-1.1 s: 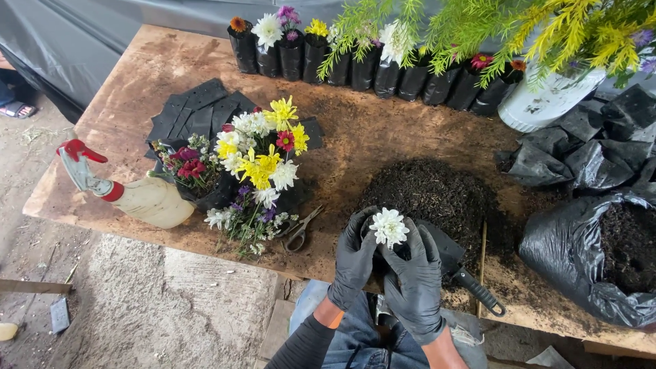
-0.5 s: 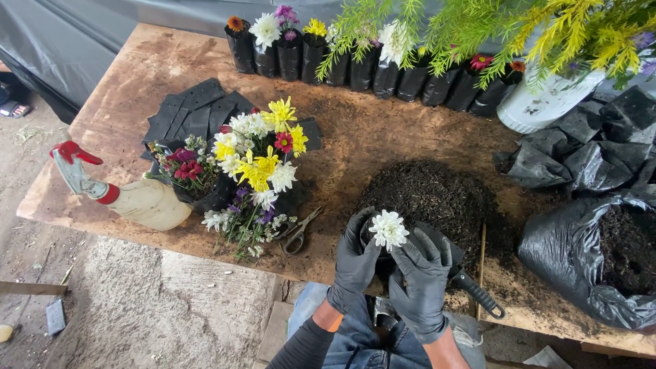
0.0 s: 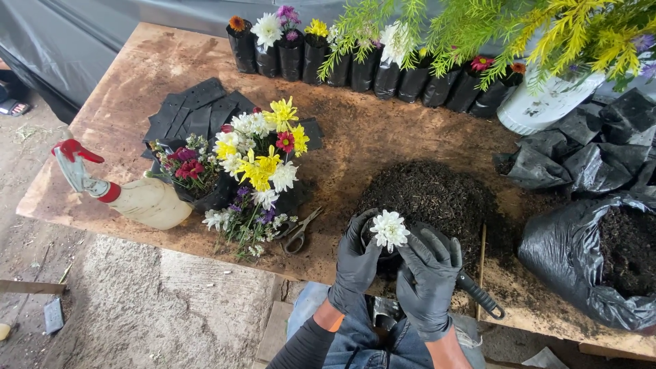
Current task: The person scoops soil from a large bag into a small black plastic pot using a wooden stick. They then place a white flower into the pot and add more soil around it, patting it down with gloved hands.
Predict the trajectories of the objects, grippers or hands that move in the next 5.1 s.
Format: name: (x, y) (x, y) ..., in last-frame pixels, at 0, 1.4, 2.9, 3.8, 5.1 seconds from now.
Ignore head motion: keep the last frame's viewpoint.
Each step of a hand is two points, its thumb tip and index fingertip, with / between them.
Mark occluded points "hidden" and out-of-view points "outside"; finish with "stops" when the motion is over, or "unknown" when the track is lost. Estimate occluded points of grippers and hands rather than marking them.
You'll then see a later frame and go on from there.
right hand: (407, 263)/(398, 244) (403, 283)/(391, 258) (405, 257)/(390, 220) (408, 268)/(388, 234) (408, 262)/(391, 243)

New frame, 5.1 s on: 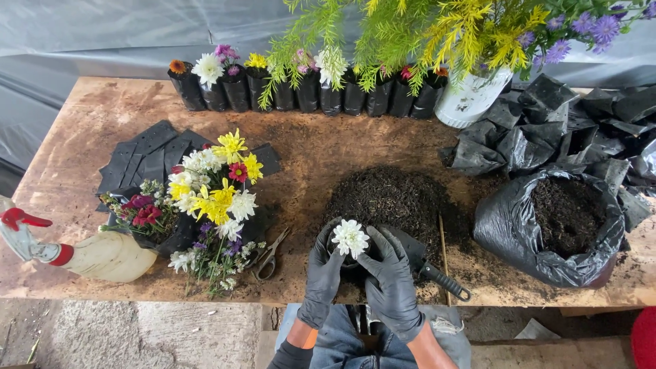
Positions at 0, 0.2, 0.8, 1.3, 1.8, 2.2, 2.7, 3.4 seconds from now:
small black plastic pot with white flower: (348, 248) (349, 249) (347, 248) (345, 246) (339, 254) (342, 251) (413, 146) (421, 114)
left hand: (345, 246)/(338, 223) (343, 247)/(336, 226) (347, 275)/(320, 235) (360, 269)/(330, 231) (353, 283)/(321, 236) (356, 275)/(333, 232) (407, 164)/(398, 130) (416, 135)/(412, 126)
right hand: (373, 265)/(352, 251) (381, 270)/(355, 247) (371, 255)/(361, 217) (354, 258)/(353, 218) (348, 268)/(353, 223) (350, 264)/(356, 225) (412, 169)/(420, 141) (425, 129)/(432, 120)

